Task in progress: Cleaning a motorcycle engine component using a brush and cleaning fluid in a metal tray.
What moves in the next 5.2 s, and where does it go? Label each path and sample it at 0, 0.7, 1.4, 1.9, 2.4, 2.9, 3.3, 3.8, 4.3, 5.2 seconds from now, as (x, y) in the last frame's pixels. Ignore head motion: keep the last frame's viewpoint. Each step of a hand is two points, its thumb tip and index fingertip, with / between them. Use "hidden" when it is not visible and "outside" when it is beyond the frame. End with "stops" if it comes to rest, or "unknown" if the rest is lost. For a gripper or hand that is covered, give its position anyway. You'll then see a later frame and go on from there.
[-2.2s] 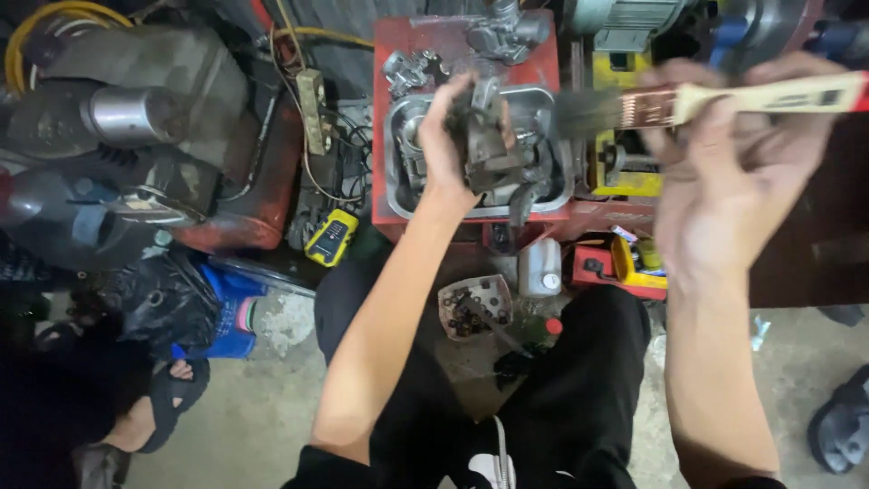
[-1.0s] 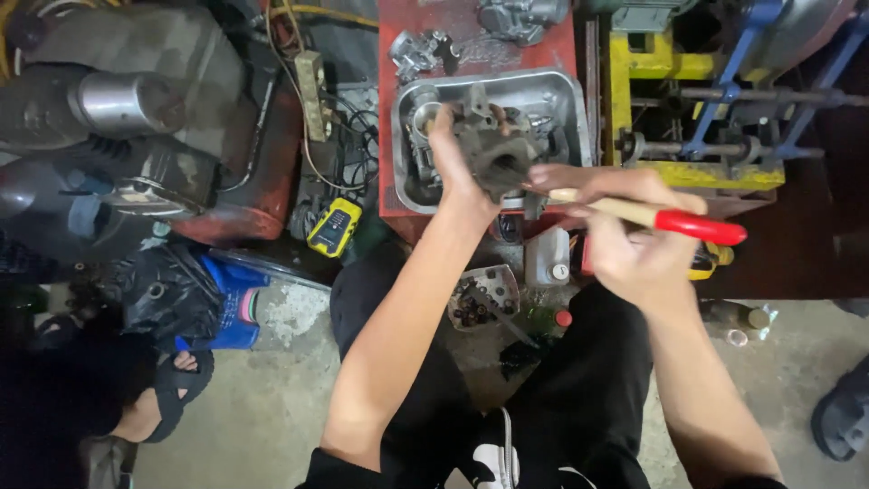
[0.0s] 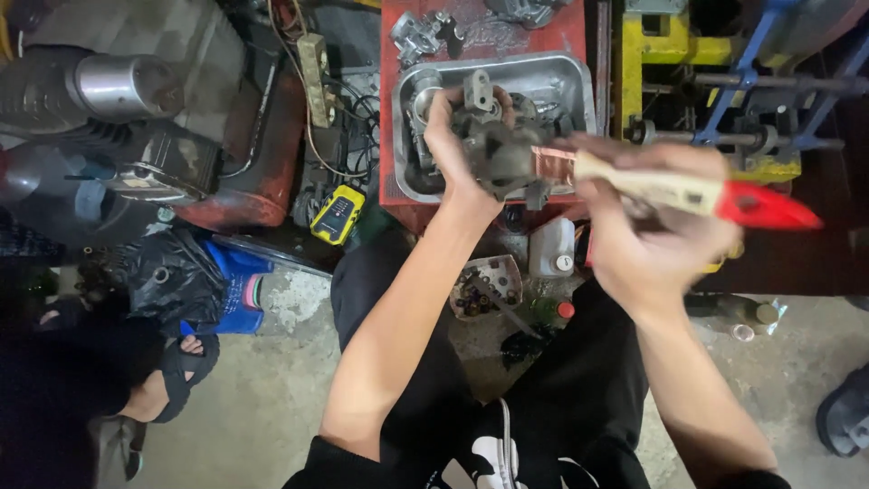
paintbrush with red-tipped wooden handle: (625, 178) (649, 198) (684, 150) (564, 169) (530, 211) (503, 243) (836, 175) (632, 75) (589, 85) (526, 146)
gray metal flanged intake pipe: (489, 136) (499, 137) (509, 98) (500, 93) (482, 99) (468, 111) (513, 76) (512, 7) (482, 30) (498, 22)
left hand: (462, 92)/(486, 94) (442, 104)/(478, 100) (496, 71)/(447, 83) (445, 81)/(430, 75) (408, 107)/(422, 78) (421, 106)/(479, 123) (470, 87)/(503, 40) outside (429, 3)/(483, 7) (450, 3)/(462, 27)
right hand: (605, 164)/(647, 154) (612, 186)/(630, 180) (676, 155)/(663, 142) (545, 182)/(536, 138) (540, 180)/(514, 186) (505, 223)/(484, 228) (771, 177)/(849, 140) (595, 72)/(614, 64) (586, 111)/(585, 60) (539, 172)/(536, 124)

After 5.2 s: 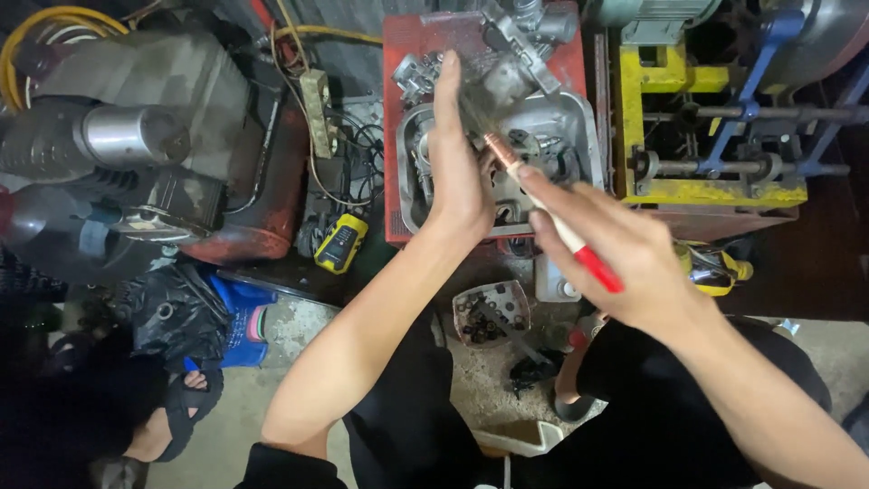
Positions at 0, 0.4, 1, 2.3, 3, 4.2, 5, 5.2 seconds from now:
paintbrush with red-tipped wooden handle: (534, 196) (592, 163) (604, 172) (603, 181) (689, 162) (642, 219) (640, 226) (667, 205)
gray metal flanged intake pipe: (502, 79) (504, 77) (502, 65) (481, 78) (500, 125) (484, 129) (496, 124) (502, 128)
left hand: (456, 68)/(465, 79) (462, 64)/(482, 107) (454, 55)/(473, 99) (442, 62)/(467, 101) (480, 101)/(466, 124) (461, 99)/(439, 124) (471, 97)/(452, 124) (474, 99)/(454, 124)
right hand: (547, 219)/(543, 177) (578, 197)/(576, 162) (588, 205)/(581, 191) (599, 203)/(600, 175) (682, 137)/(662, 142) (636, 241)/(632, 209) (646, 228)/(621, 220) (672, 220)/(651, 203)

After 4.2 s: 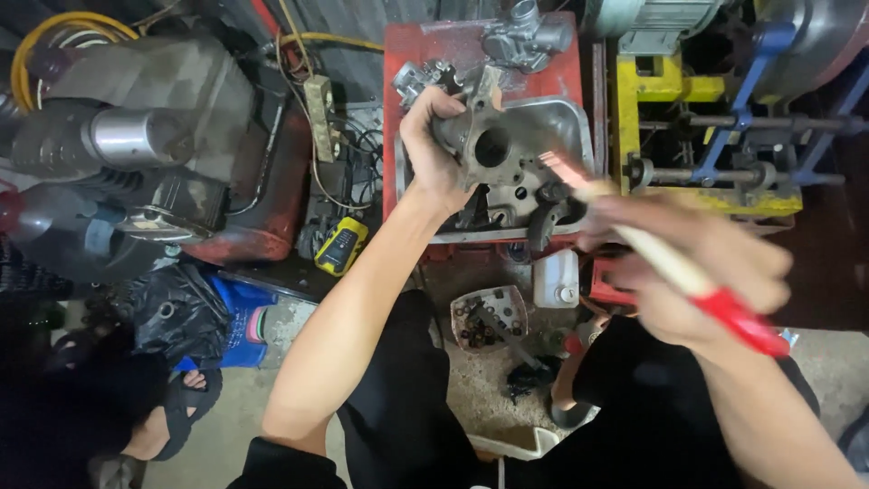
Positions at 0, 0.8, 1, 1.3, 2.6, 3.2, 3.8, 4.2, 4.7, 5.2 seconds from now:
paintbrush with red-tipped wooden handle: (625, 224) (624, 230) (648, 210) (673, 184) (644, 209) (607, 219) (615, 220) (603, 221) (642, 215) (617, 223)
gray metal flanged intake pipe: (478, 136) (488, 131) (495, 135) (493, 131) (498, 124) (511, 140) stops
left hand: (455, 107)/(434, 131) (464, 105)/(446, 130) (467, 107)/(448, 131) (466, 104)/(444, 131) (409, 73)/(406, 47) (421, 109)/(501, 101) (439, 118)/(524, 99) (443, 137)/(497, 142) (468, 164)/(500, 146) (473, 165)/(480, 152)
right hand: (620, 245)/(616, 214) (631, 233)/(605, 225) (653, 225)/(633, 209) (670, 209)/(644, 186) (650, 233)/(624, 208) (600, 228)/(588, 217) (614, 223)/(595, 218) (609, 220)/(591, 220) (642, 216)/(616, 212) (627, 226)/(603, 230)

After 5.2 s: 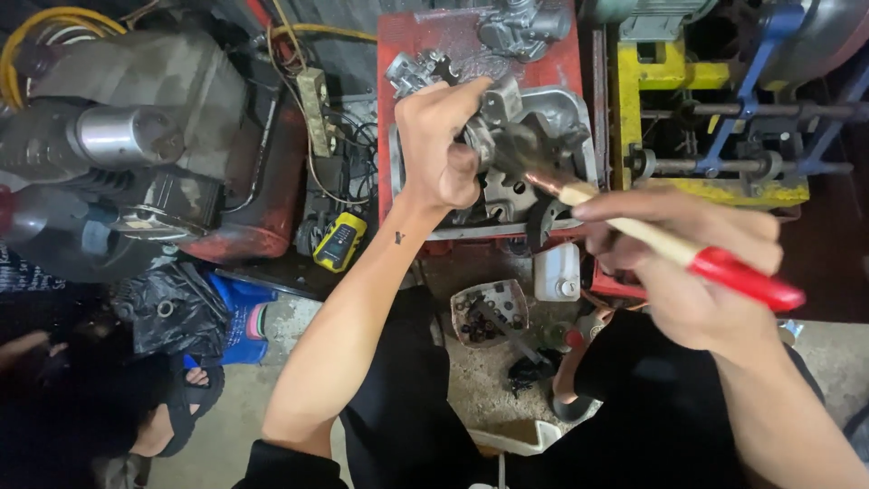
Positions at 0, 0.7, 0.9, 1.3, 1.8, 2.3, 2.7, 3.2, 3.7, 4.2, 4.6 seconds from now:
paintbrush with red-tipped wooden handle: (616, 219) (591, 236) (629, 219) (603, 217) (605, 239) (621, 200) (586, 216) (547, 243) (579, 253) (678, 233) (660, 244)
gray metal flanged intake pipe: (508, 139) (495, 127) (493, 128) (494, 124) (491, 122) (511, 97) (512, 78) (499, 91) (494, 122) (497, 150) (497, 158)
left hand: (464, 161)/(473, 145) (448, 156)/(454, 138) (415, 135)/(464, 118) (404, 106)/(492, 106) (399, 81)/(484, 84) (494, 66)/(515, 54) (473, 67)/(502, 89) (477, 79)/(529, 85) (482, 90)/(489, 98) (484, 112)/(456, 122) (486, 116)/(468, 123)
right hand: (626, 222)/(602, 226) (580, 259)/(577, 235) (639, 256)/(603, 233) (616, 213)/(596, 226) (614, 235)/(585, 248) (622, 211)/(598, 200) (583, 236)/(564, 205) (550, 269)/(531, 232) (583, 267)/(573, 251) (684, 259)/(640, 226) (672, 254)/(617, 246)

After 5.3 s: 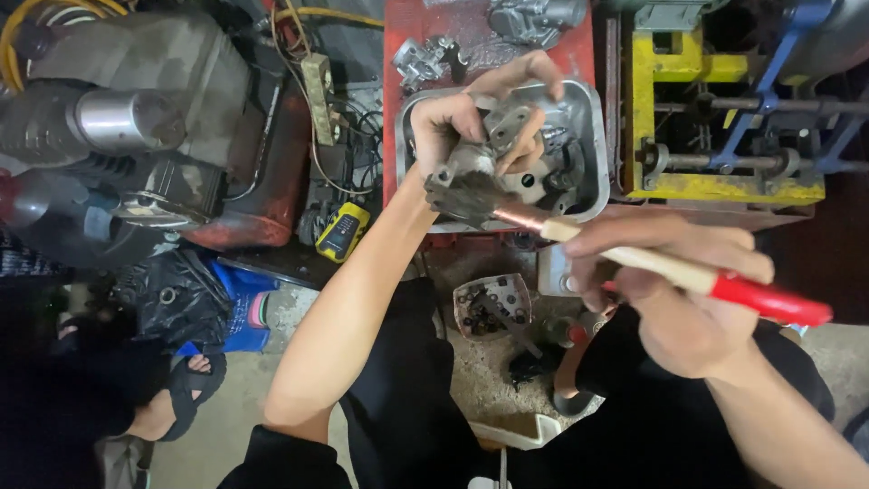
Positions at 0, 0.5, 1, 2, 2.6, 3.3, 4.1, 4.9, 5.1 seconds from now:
paintbrush with red-tipped wooden handle: (611, 250) (629, 260) (612, 246) (655, 207) (693, 157) (664, 186) (645, 182) (667, 183) (644, 194)
gray metal flanged intake pipe: (478, 163) (470, 169) (482, 186) (467, 148) (478, 134) (469, 135) (472, 131) (475, 142) (477, 148)
left hand: (497, 134)/(494, 141) (483, 149)/(537, 115) (495, 158)/(544, 124) (474, 117)/(512, 90) (478, 93)/(525, 74) (513, 82)/(558, 77) (519, 73)/(568, 60) (497, 101)/(597, 76) (491, 91)/(606, 82)
right hand: (614, 259)/(578, 246) (645, 269)/(593, 264) (609, 266)/(589, 256) (668, 212)/(617, 215) (722, 140)/(664, 150) (666, 176)/(632, 173) (613, 187)/(598, 175) (665, 178)/(644, 168) (633, 187)/(612, 181)

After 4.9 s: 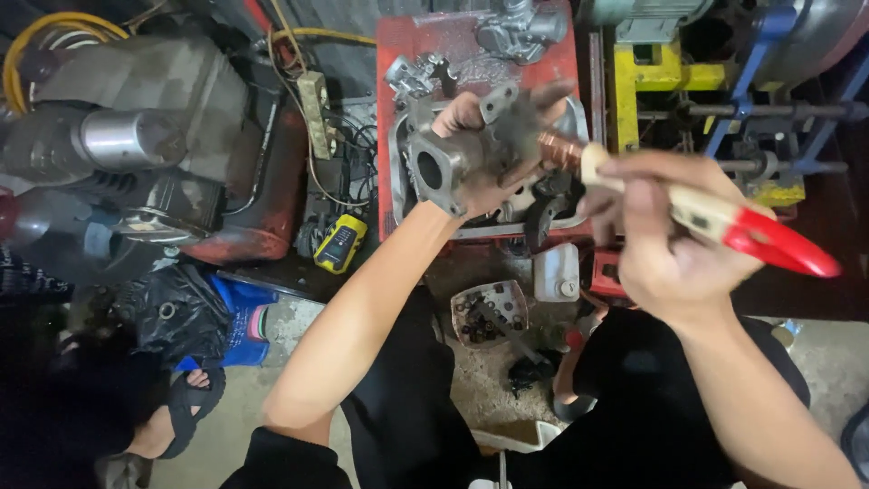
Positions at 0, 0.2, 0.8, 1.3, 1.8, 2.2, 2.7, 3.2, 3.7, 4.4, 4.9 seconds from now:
paintbrush with red-tipped wooden handle: (641, 186) (621, 197) (648, 203) (626, 170) (635, 211) (612, 214) (604, 208) (590, 247) (605, 228) (596, 191) (806, 208)
gray metal flanged intake pipe: (464, 152) (467, 158) (467, 161) (472, 155) (461, 158) (473, 172) (483, 176) (486, 184) (477, 183) (465, 157) (489, 99)
left hand: (484, 113)/(577, 88) (478, 104)/(586, 93) (489, 121)/(572, 99) (488, 108)/(569, 104) (481, 112)/(560, 104) (500, 123)/(582, 115) (518, 164)/(533, 144) (507, 156)/(547, 143) (512, 166)/(544, 146) (479, 122)/(498, 121) (463, 86)/(473, 84)
right hand: (638, 181)/(620, 173) (610, 190)/(591, 186) (644, 193)/(616, 189) (615, 170)/(598, 162) (624, 198)/(603, 193) (610, 207)/(585, 202) (582, 215)/(575, 195) (569, 252)/(558, 240) (588, 244)/(574, 235) (595, 186)/(569, 186) (868, 195)/(774, 193)

